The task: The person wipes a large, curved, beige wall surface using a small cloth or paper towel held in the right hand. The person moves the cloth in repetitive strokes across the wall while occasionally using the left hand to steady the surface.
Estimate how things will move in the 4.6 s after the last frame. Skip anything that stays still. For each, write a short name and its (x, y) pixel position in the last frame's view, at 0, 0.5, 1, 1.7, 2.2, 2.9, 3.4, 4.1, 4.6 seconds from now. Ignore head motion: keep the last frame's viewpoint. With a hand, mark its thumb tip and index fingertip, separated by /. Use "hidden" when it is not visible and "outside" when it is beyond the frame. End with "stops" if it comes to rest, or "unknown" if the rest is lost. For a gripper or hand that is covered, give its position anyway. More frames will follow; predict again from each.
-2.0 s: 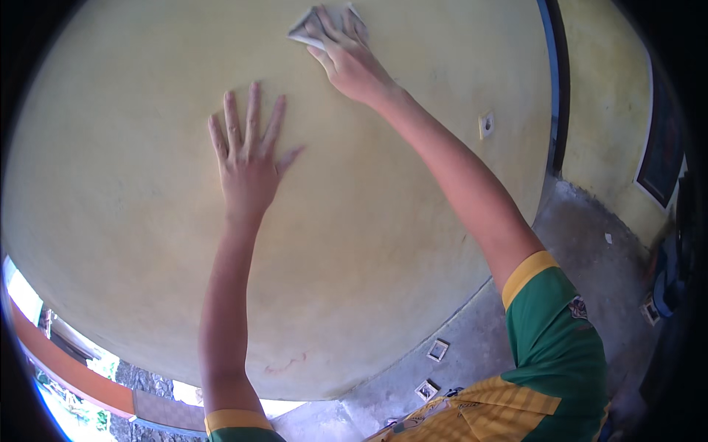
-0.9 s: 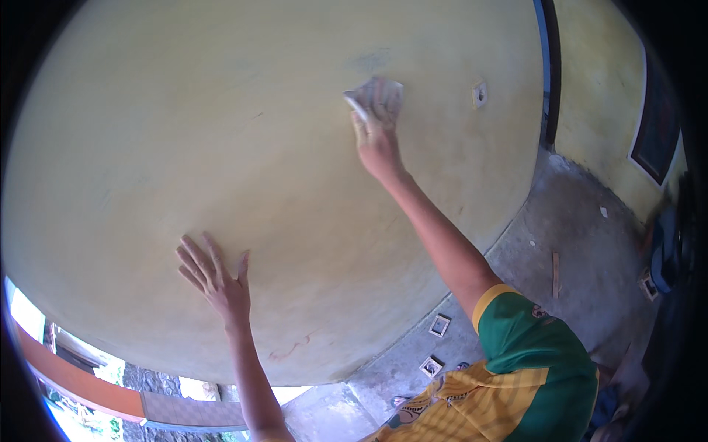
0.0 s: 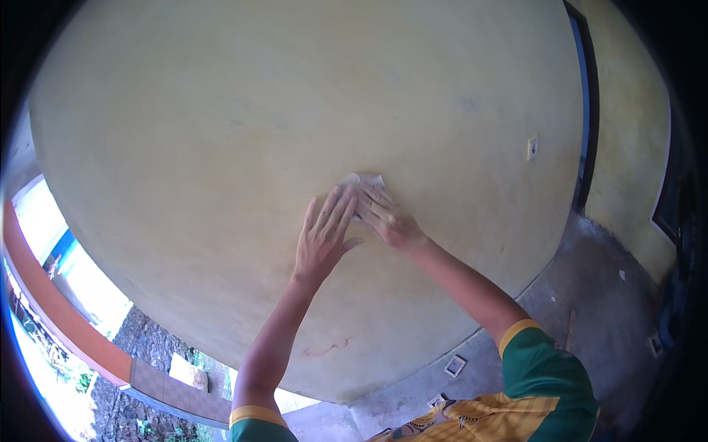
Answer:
small folded grey-white cloth: (363, 194) (319, 106) (288, 93) (235, 104) (299, 223) (277, 218) (277, 242) (265, 265) (187, 212)
left hand: (358, 244)/(354, 195) (289, 145)/(307, 104) (267, 133)/(269, 93) (220, 147)/(217, 108) (279, 257)/(277, 229) (257, 250)/(252, 222) (258, 269)/(251, 242) (249, 291)/(242, 266) (180, 246)/(166, 222)
right hand: (358, 224)/(350, 201) (323, 133)/(305, 111) (290, 125)/(271, 97) (255, 128)/(226, 108) (306, 246)/(283, 227) (285, 237)/(261, 221) (283, 259)/(259, 243) (272, 278)/(250, 263) (200, 231)/(176, 218)

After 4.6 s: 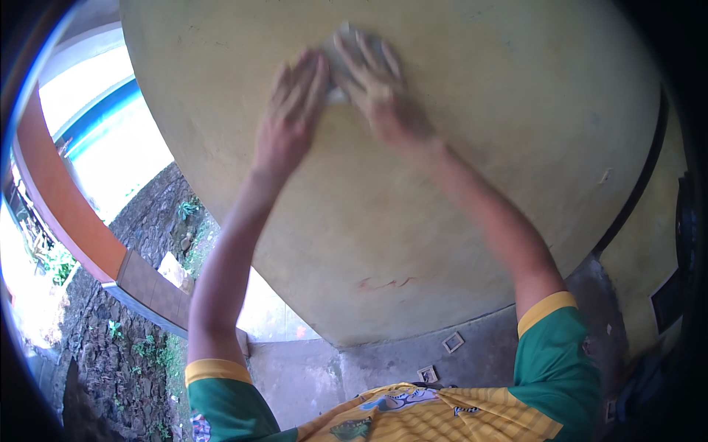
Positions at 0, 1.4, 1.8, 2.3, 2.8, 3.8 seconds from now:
small folded grey-white cloth: (354, 64) (235, 45) (280, 175) (252, 172) (246, 103) (209, 118)
left hand: (312, 101)/(326, 60) (217, 87)/(204, 51) (262, 201)/(255, 175) (240, 200)/(231, 175) (241, 128)/(234, 90) (226, 133)/(199, 110)
right hand: (352, 94)/(329, 65) (246, 70)/(216, 53) (290, 191)/(261, 175) (263, 188)/(239, 173) (330, 154)/(310, 140) (381, 97)/(381, 56)

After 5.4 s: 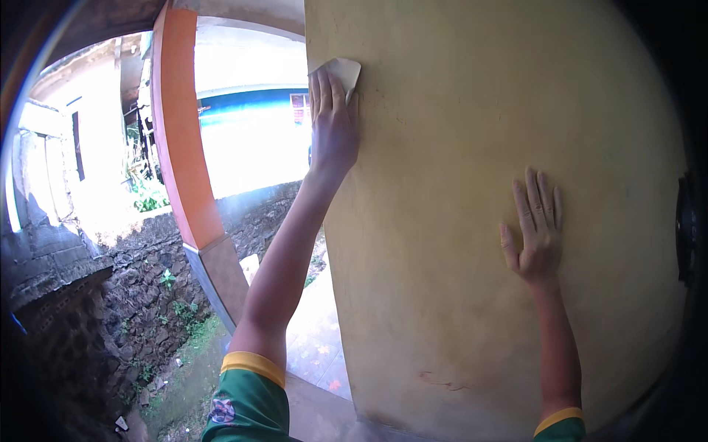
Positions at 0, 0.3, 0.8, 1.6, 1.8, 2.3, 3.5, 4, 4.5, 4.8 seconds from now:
small folded grey-white cloth: (336, 81) (307, 16) outside (338, 7) outside outside (459, 19) (359, 43) (355, 129) (339, 131)
left hand: (353, 94)/(332, 75) (329, 27)/(309, 16) outside (363, 14)/(345, 1) outside (317, 6)/outside (464, 33)/(468, 2) (388, 63)/(390, 33) (376, 138)/(359, 109) (360, 141)/(342, 115)

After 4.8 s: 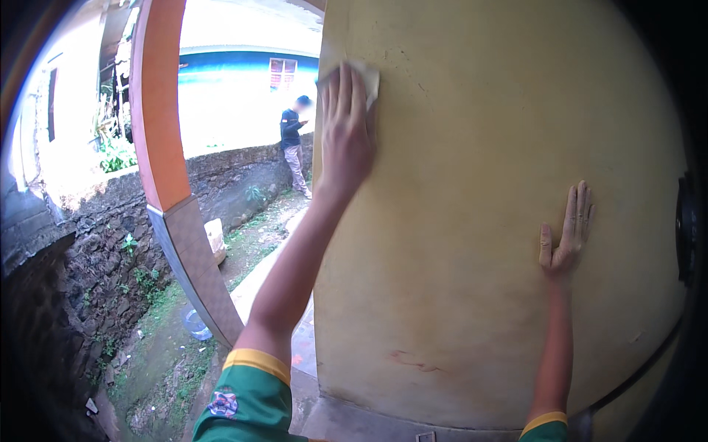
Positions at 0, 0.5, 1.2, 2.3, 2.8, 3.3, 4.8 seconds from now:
small folded grey-white cloth: (350, 88) (332, 77) (337, 172) (370, 278) (371, 282) (380, 287) (392, 267)
left hand: (372, 102)/(356, 72) (354, 90)/(337, 62) (357, 180)/(340, 151) (382, 283)/(372, 259) (386, 287)/(369, 264) (389, 291)/(370, 272) (407, 277)/(393, 254)
right hand: (547, 221)/(576, 188) (548, 220)/(575, 187) (549, 218)/(577, 185) (548, 216)/(572, 183) (551, 216)/(574, 184) (545, 216)/(569, 182) (537, 216)/(564, 180)

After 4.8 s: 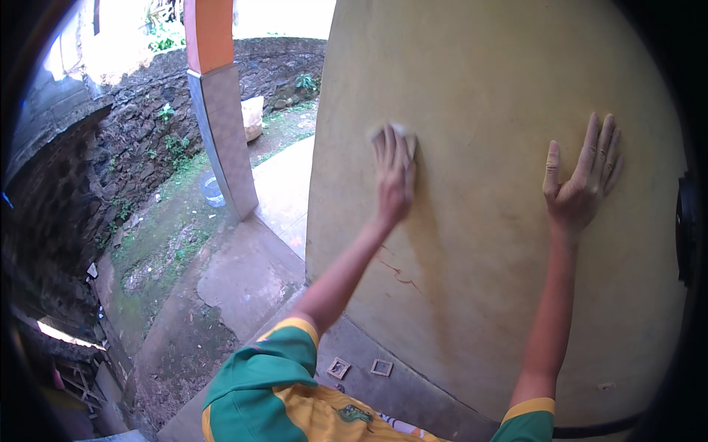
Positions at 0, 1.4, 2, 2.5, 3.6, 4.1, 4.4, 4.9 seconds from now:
small folded grey-white cloth: (394, 144) (429, 190) (439, 216) (480, 224) (546, 218) (543, 240) (559, 302) (578, 302)
left hand: (407, 161)/(398, 130) (435, 204)/(447, 184) (444, 226)/(454, 204) (483, 237)/(496, 215) (409, 127)/(403, 83) (422, 125)/(411, 79) stops
right hand: (558, 138)/(596, 112) (530, 214)/(560, 184) (443, 380)/(446, 373) (466, 378)/(469, 370) (519, 214)/(558, 212) (525, 234)/(560, 239) (543, 274)/(568, 284) (556, 272)/(572, 275)

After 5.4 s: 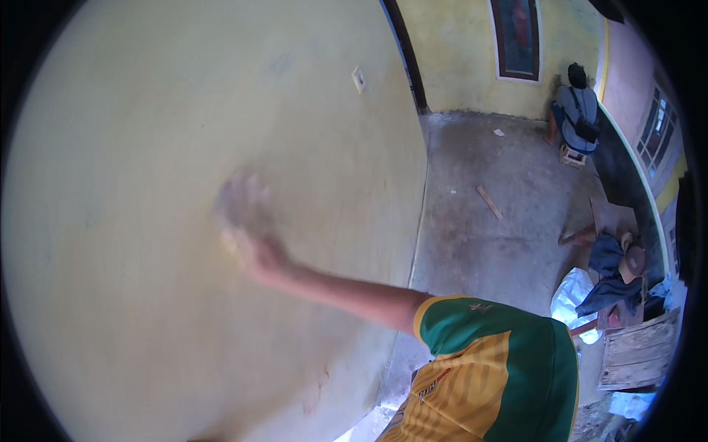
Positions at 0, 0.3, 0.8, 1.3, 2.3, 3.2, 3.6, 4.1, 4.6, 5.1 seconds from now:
small folded grey-white cloth: (242, 203) (262, 297) (270, 276) (293, 219) (308, 197) (211, 316) (156, 334) (92, 343) (51, 349) hidden
left hand: (194, 434)/(171, 441) (200, 398)/(169, 410) (210, 356)/(163, 381) (207, 359)/(165, 387) unknown
right hand: (230, 261)/(221, 222) (265, 307)/(248, 280) (272, 282)/(255, 262) (281, 233)/(272, 202) (304, 212)/(300, 185) (200, 310)/(171, 289) (168, 342)/(127, 330) (114, 356)/(74, 347) (79, 364)/(47, 363) unknown

